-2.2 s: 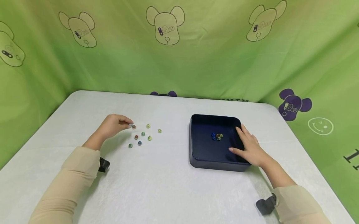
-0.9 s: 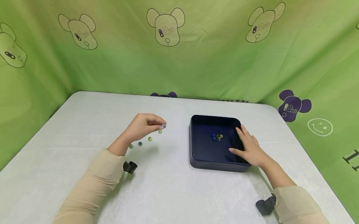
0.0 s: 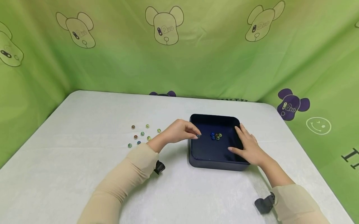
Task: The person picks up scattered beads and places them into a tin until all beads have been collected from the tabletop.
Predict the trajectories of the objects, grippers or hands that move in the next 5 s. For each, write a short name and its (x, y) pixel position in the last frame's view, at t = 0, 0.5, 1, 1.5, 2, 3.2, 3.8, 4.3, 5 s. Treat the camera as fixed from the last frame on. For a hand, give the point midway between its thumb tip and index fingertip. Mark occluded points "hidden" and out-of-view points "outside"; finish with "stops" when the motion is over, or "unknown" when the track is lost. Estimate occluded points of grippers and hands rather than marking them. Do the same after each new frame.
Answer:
light blue glass bead: (199, 136) (206, 139) (211, 141) hidden hidden (215, 143) stops
left hand: (208, 136) (216, 140) (221, 142) (219, 146) (217, 148) (186, 138) (163, 139) (150, 140) (142, 144)

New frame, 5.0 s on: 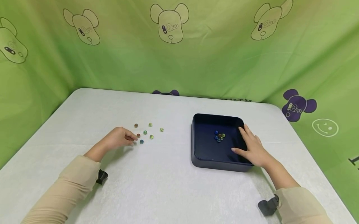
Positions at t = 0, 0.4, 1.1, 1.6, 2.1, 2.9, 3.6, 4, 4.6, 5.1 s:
green glass bead: (134, 144) (133, 143) (134, 143) (145, 137) (169, 136) (198, 139) (207, 139) (211, 142) (214, 144) (217, 147)
left hand: (145, 142) (143, 144) (143, 144) (155, 137) (178, 137) (207, 140) (217, 141) (221, 142) (220, 145) (223, 142)

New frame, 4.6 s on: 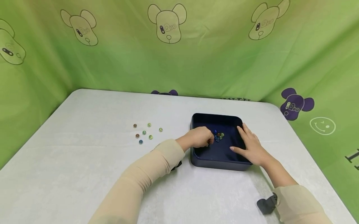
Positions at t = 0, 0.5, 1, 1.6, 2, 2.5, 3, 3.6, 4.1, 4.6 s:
left hand: (219, 145) (222, 142) (212, 139) (184, 136) (167, 136) (157, 139) (151, 141) stops

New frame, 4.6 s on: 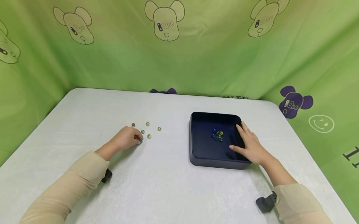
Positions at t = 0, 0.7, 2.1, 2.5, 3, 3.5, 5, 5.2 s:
blue glass bead: (141, 141) (158, 137) (210, 140) (215, 141) (213, 142) hidden (228, 145) (228, 145)
left hand: (151, 141) (168, 137) (218, 142) (224, 142) (222, 142) (220, 143) (182, 138) (174, 138)

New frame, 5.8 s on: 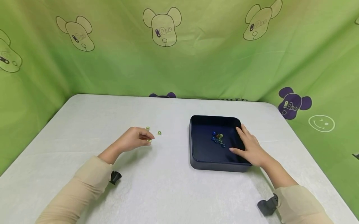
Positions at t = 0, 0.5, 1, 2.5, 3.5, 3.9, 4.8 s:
yellow glass bead: (150, 141) (150, 141) (150, 139) (166, 135) (192, 136) (199, 136) (209, 139)
left hand: (162, 142) (160, 140) (160, 141) (175, 135) (201, 136) (208, 137) (220, 139)

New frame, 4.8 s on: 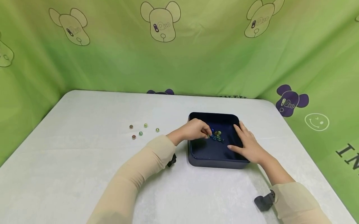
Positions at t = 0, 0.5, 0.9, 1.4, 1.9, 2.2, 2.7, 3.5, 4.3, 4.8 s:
yellow glass bead: (208, 137) (207, 140) (206, 143) (213, 142) stops
left hand: (219, 137) (218, 141) (218, 140) (213, 135) (190, 136) (177, 134) (162, 133) (146, 135) (145, 138) (147, 135)

